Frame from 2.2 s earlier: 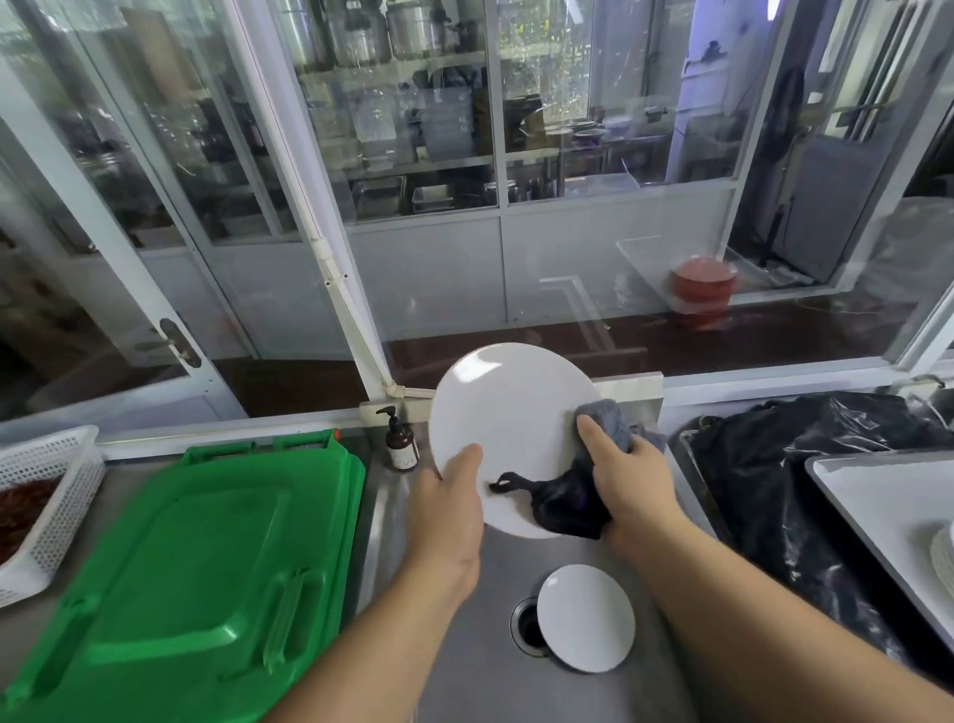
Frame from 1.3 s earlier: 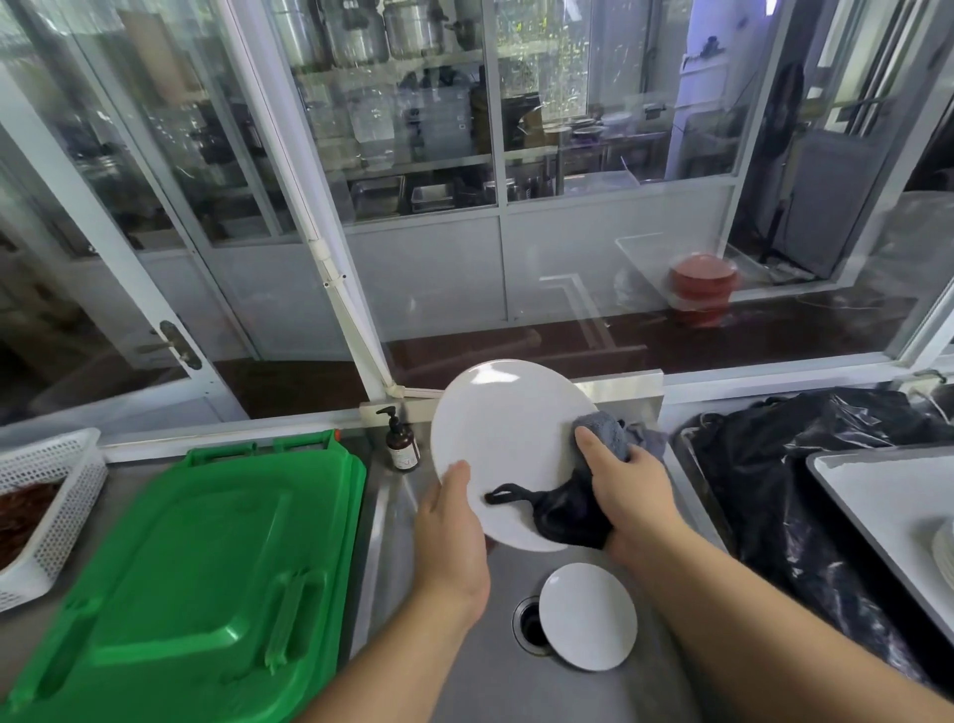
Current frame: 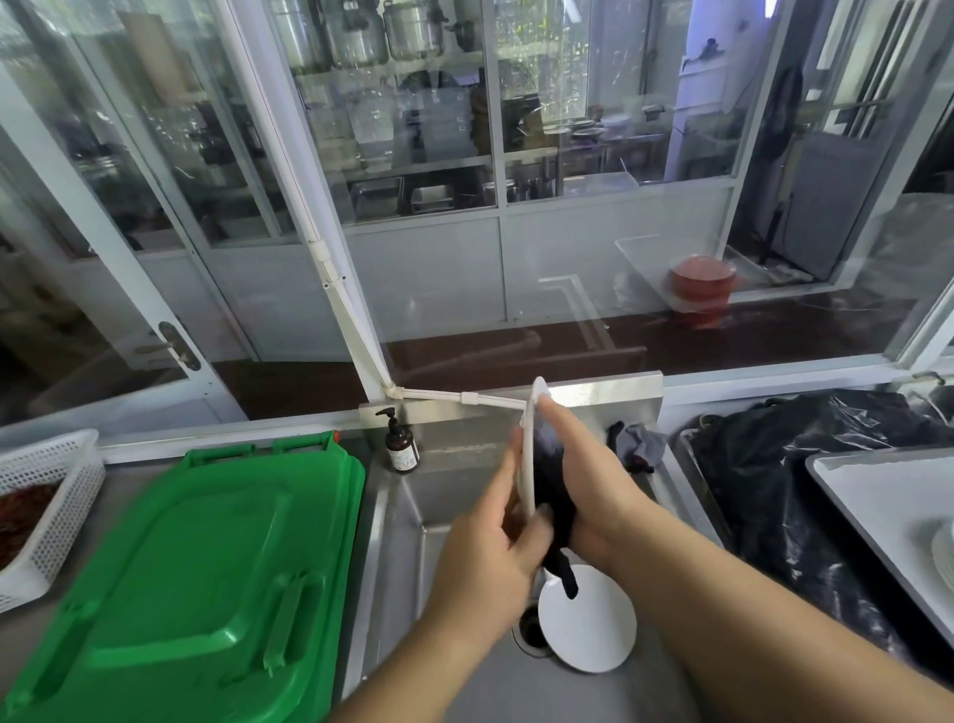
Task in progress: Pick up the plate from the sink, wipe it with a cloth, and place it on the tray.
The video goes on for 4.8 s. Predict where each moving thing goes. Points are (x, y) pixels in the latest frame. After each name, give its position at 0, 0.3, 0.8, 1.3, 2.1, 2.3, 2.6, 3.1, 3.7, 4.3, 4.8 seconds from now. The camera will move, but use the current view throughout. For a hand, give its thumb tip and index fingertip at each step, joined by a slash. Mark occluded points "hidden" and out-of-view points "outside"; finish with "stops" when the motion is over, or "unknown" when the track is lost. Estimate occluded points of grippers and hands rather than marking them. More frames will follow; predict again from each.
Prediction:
white round plate: (531, 455) (529, 456) (512, 484) (478, 483) (508, 462) (522, 482) (523, 500) (504, 466) (514, 484) (527, 480) (516, 453)
dark grey cloth: (552, 489) (581, 493) (601, 533) (594, 514) (584, 501) (608, 502) (616, 480) (572, 499) (601, 470) (615, 508) (590, 496)
left hand: (548, 502)/(524, 423) (571, 513)/(547, 438) (438, 473)/(455, 470) (413, 461)/(420, 449) (466, 461)/(473, 445) (488, 486)/(486, 462) (462, 449)/(479, 452) (461, 462)/(473, 452) (438, 432)/(461, 436) (462, 458)/(473, 444) (464, 448)/(475, 430)
right hand: (526, 404)/(502, 442) (533, 429)/(534, 429) (558, 439)/(542, 448) (588, 446)/(557, 459) (590, 431)/(572, 451) (595, 431)/(584, 452) (578, 411)/(572, 438) (582, 426)/(575, 453) (574, 401)/(570, 425) (597, 431)/(573, 460) (604, 418)/(587, 443)

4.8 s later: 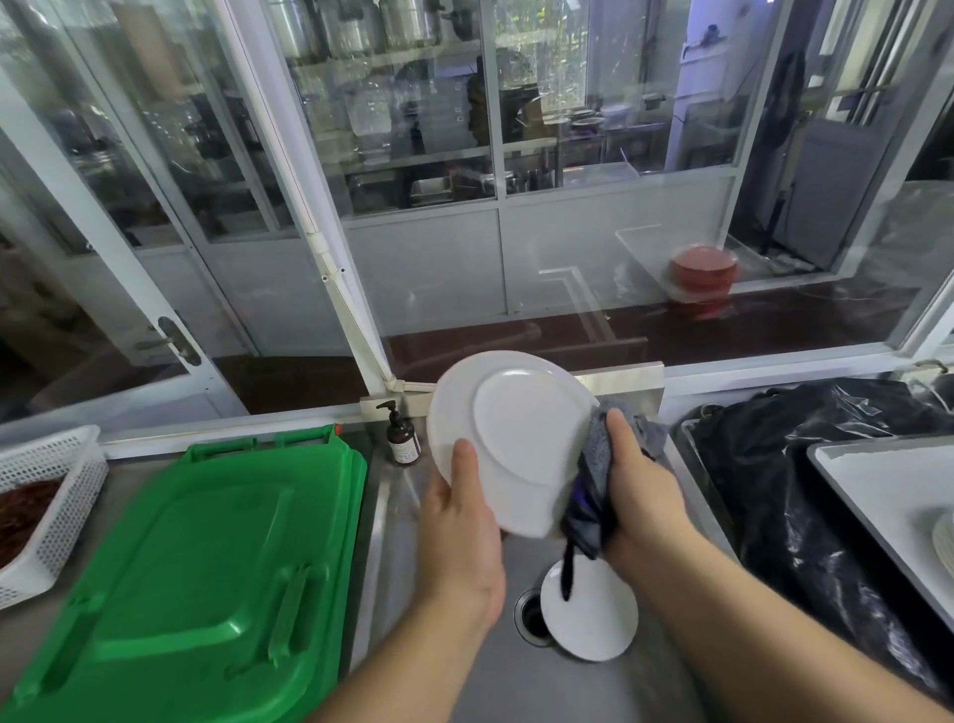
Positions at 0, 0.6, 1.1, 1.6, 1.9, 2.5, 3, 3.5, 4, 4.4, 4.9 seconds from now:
white round plate: (517, 443) (526, 473) (524, 455) (519, 437) (515, 433) (540, 469) (516, 434) (557, 482) (522, 429) (535, 434) (517, 467)
dark grey cloth: (592, 486) (618, 468) (604, 487) (594, 484) (565, 503) (565, 449) (537, 497) (561, 431) (550, 485) (563, 495) (579, 546)
left hand: (465, 438)/(476, 421) (448, 416)/(472, 419) (477, 459)/(483, 437) (486, 454)/(501, 438) (496, 453)/(522, 439) (532, 480)/(552, 490) (506, 459)/(528, 448) (544, 493)/(552, 511) (529, 485)/(511, 534) (547, 500)/(535, 521) (535, 534)/(544, 473)
right hand: (605, 407)/(588, 432) (594, 394)/(580, 422) (600, 414)/(590, 442) (603, 412)/(596, 412) (573, 447)/(580, 413) (557, 394)/(542, 382) (535, 453)/(516, 418) (547, 366)/(518, 369) (550, 413)/(534, 436) (545, 376)/(526, 432) (564, 468)/(558, 466)

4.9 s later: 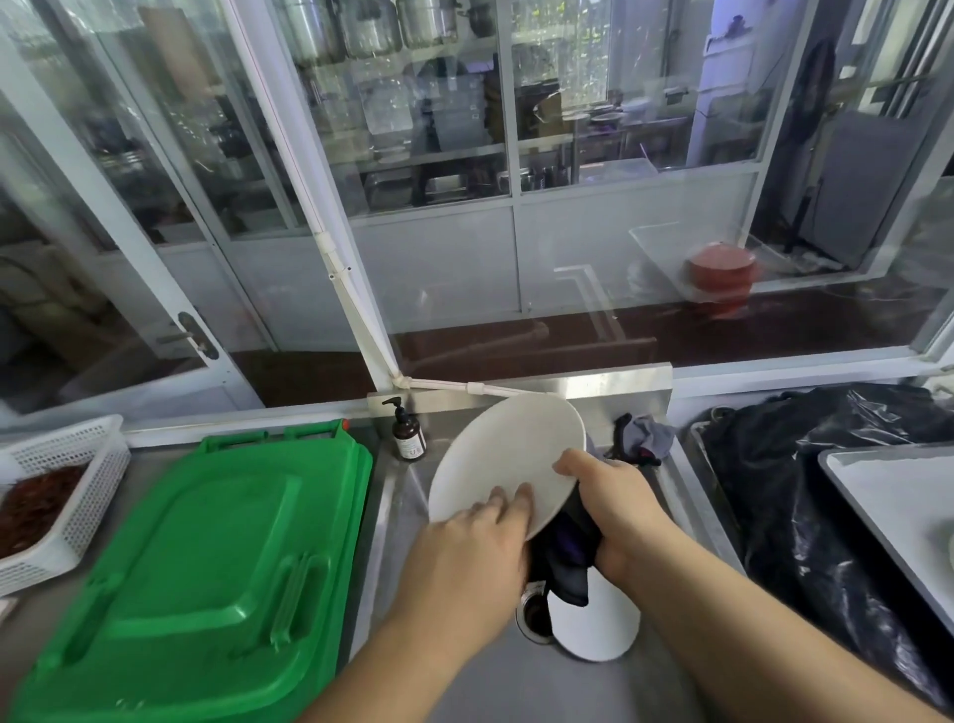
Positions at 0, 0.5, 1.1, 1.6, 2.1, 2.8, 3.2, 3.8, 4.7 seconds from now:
white round plate: (507, 468) (506, 477) (543, 502) (693, 638) outside hidden hidden hidden outside
dark grey cloth: (566, 549) (609, 552) (657, 575) outside hidden hidden hidden hidden outside
left hand: (522, 535)/(533, 474) (427, 494)/(438, 485) (465, 504)/(475, 488) (583, 568)/(604, 570) outside unknown
right hand: (553, 470)/(549, 468) (574, 483)/(568, 480) (633, 515)/(639, 514) outside outside unknown

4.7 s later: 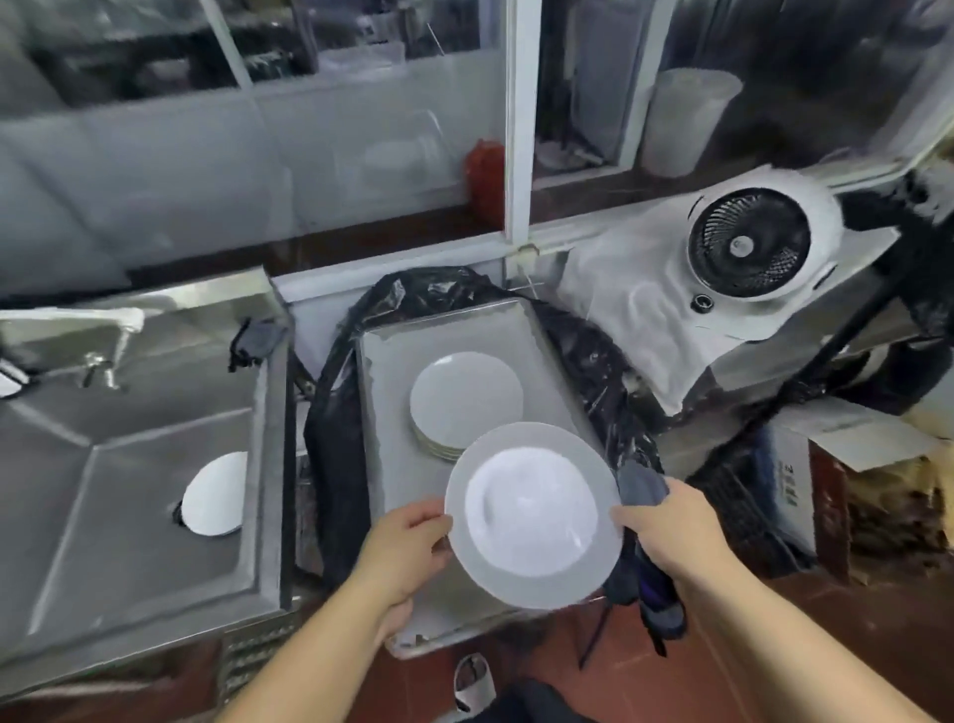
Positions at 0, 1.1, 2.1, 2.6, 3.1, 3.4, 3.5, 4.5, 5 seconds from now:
white round plate: (534, 514) (466, 398) (462, 396) (468, 394) (468, 394) (468, 394) (468, 394) hidden hidden
dark grey cloth: (645, 555) (536, 398) (542, 403) (539, 421) (488, 440) (478, 512) (461, 537) outside outside
left hand: (452, 526)/(465, 511) (407, 408)/(421, 396) (401, 412)/(405, 402) (410, 438)/(419, 429) (402, 506)/(386, 478) (417, 606)/(397, 579) (409, 643)/(388, 622) outside outside
right hand: (616, 517)/(630, 512) (519, 366)/(524, 373) (534, 378)/(539, 377) (538, 399)/(539, 399) (509, 434)/(504, 440) (509, 507)/(506, 512) (487, 528)/(486, 533) outside outside

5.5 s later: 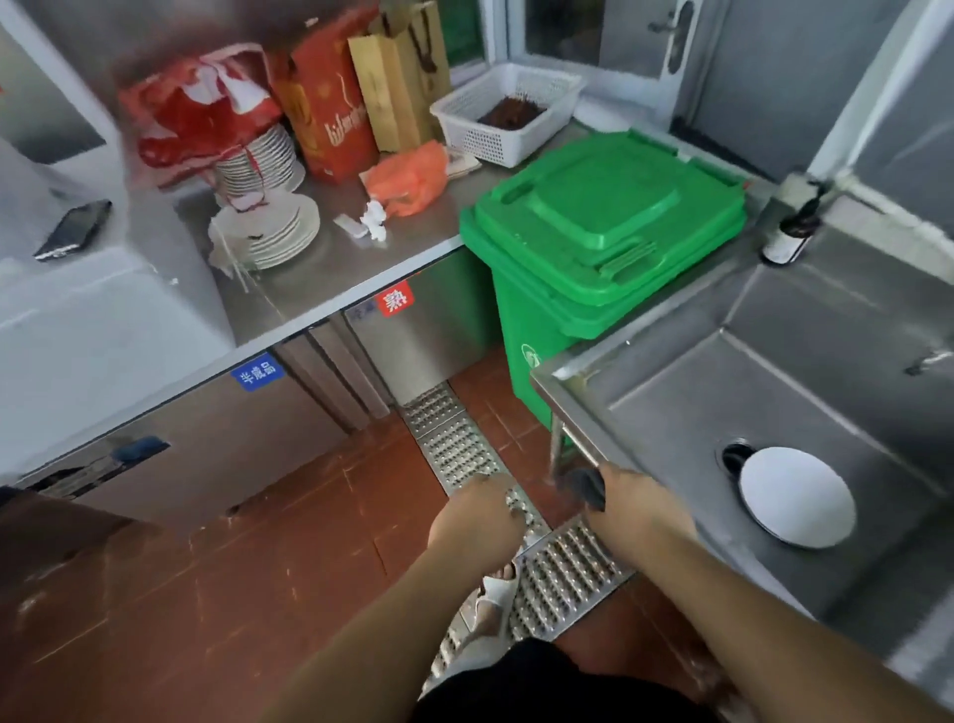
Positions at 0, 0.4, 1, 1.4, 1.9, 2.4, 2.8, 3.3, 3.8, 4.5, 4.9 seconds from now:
dark grey cloth: (587, 487) (665, 446) (832, 522) (864, 535) (819, 556) (808, 560) (808, 570) (814, 562) (831, 534) (945, 407) outside
white round plate: (797, 496) (797, 496) (797, 496) (797, 496) (797, 496) (801, 496) (797, 497) (790, 483) (772, 450) (848, 361) (918, 370)
left hand: (517, 509)/(512, 488) (571, 406)/(577, 390) (704, 418)/(710, 411) (756, 429)/(753, 424) (763, 462)/(763, 464) (747, 474)/(760, 474) (754, 480)/(754, 480) (754, 465)/(757, 462) (747, 432)/(755, 428) (813, 357)/(837, 351) (874, 373)/(911, 354)
right hand: (597, 496)/(601, 491) (659, 432)/(675, 439) (867, 500)/(869, 512) (899, 514)/(903, 527) (861, 543)/(856, 566) (841, 553)/(836, 564) (842, 565)/(831, 573) (851, 554)/(845, 566) (875, 527)/(874, 539) outside outside

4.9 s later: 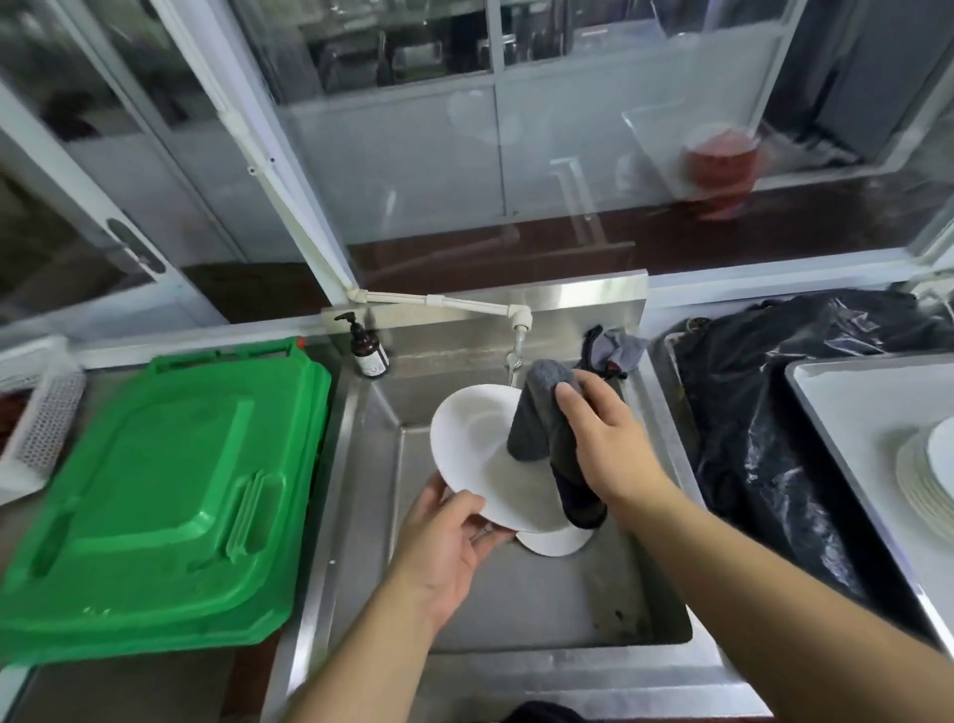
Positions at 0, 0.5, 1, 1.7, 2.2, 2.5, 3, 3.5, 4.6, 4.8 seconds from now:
dark grey cloth: (553, 437) (513, 407) (449, 371) (416, 436) (478, 350) (521, 400) (521, 416) (481, 410) (473, 416) (488, 415)
white round plate: (504, 458) (503, 433) (489, 467) (453, 420) (461, 425) (442, 413) (450, 403) (417, 395) (421, 372) (429, 379)
left hand: (485, 504)/(487, 466) (469, 485)/(467, 423) (427, 537)/(434, 457) (413, 475)/(398, 408) (417, 508)/(411, 421) (402, 503)/(390, 416) (404, 481)/(394, 410) (335, 395)/(355, 397) (343, 400)/(373, 396) (375, 406)/(384, 396)
right hand: (559, 385)/(542, 379) (500, 422)/(492, 391) (426, 399)/(425, 352) (405, 439)/(385, 431) (455, 345)/(461, 302) (501, 334)/(522, 325) (500, 354)/(508, 368) (468, 342)/(476, 349) (484, 361)/(491, 367) (492, 356)/(494, 366)

